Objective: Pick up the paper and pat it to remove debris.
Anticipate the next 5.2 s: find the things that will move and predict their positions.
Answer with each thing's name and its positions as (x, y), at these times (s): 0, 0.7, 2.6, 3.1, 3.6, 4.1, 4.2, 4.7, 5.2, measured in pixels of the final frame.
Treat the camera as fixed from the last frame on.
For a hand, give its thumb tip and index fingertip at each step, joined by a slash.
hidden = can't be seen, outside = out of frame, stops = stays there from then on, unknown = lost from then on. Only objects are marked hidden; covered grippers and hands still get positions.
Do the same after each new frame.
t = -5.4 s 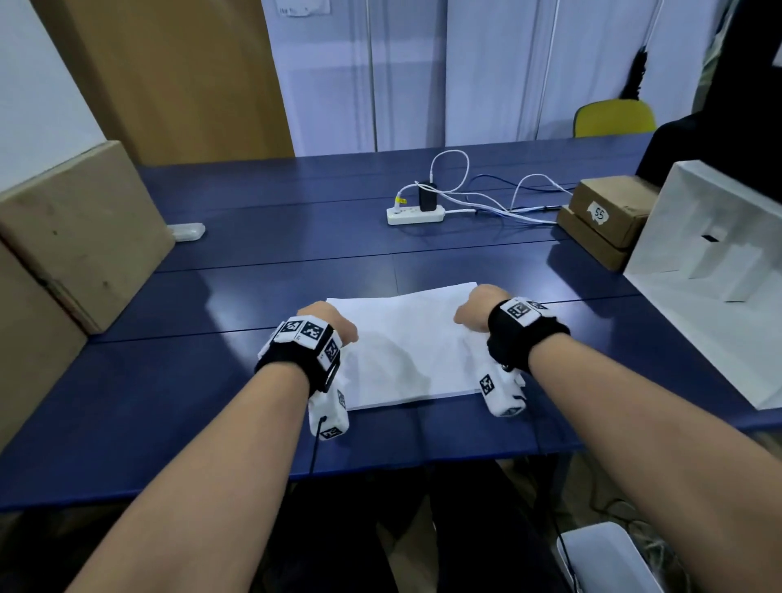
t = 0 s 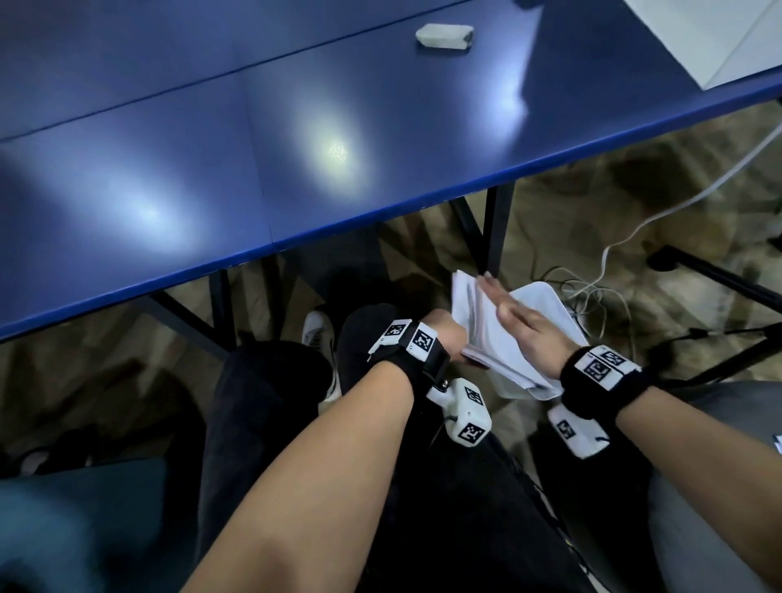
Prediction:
white paper sheets: (491, 336) (482, 335) (504, 328) (503, 325) (489, 317) (503, 319) (497, 308) (333, 172) (196, 53)
left hand: (458, 329)/(452, 331) (459, 341)/(458, 344) (484, 327)/(462, 339) (474, 325)/(456, 333) (454, 331)/(452, 325) (459, 325)/(463, 335) (451, 309)/(445, 325) (165, 190)/(169, 168) (53, 45)/(57, 60)
right hand: (495, 304)/(483, 286) (474, 306)/(469, 294) (521, 311)/(526, 309) (518, 313)/(526, 316) (528, 313)/(528, 324) (557, 297)/(551, 304) (561, 291)/(557, 284) (498, 151)/(508, 187) (294, 23)/(308, 33)

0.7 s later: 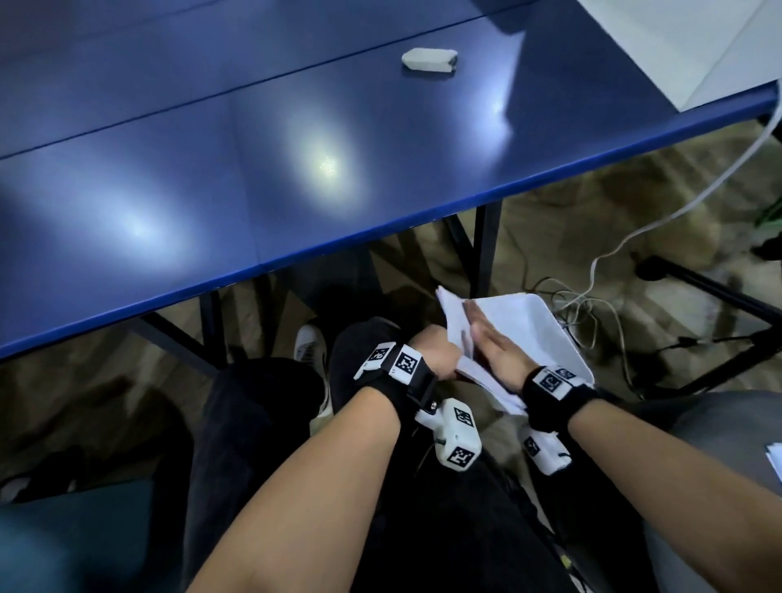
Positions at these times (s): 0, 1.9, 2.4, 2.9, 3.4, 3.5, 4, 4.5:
white paper sheets: (474, 350) (495, 343) (494, 340) (481, 332) (495, 335) (488, 323) (320, 196) (184, 76)
left hand: (451, 356)/(450, 359) (475, 343)/(454, 354) (466, 340)/(448, 349) (446, 347)/(444, 340) (451, 342)/(455, 351) (442, 326)/(437, 341) (148, 217)/(153, 194) (40, 69)/(43, 84)
right hand: (466, 321)/(460, 309) (512, 326)/(517, 322) (509, 327)/(518, 330) (520, 327)/(520, 338) (548, 310)/(542, 317) (551, 305)/(547, 298) (483, 174)/(494, 209) (282, 47)/(296, 57)

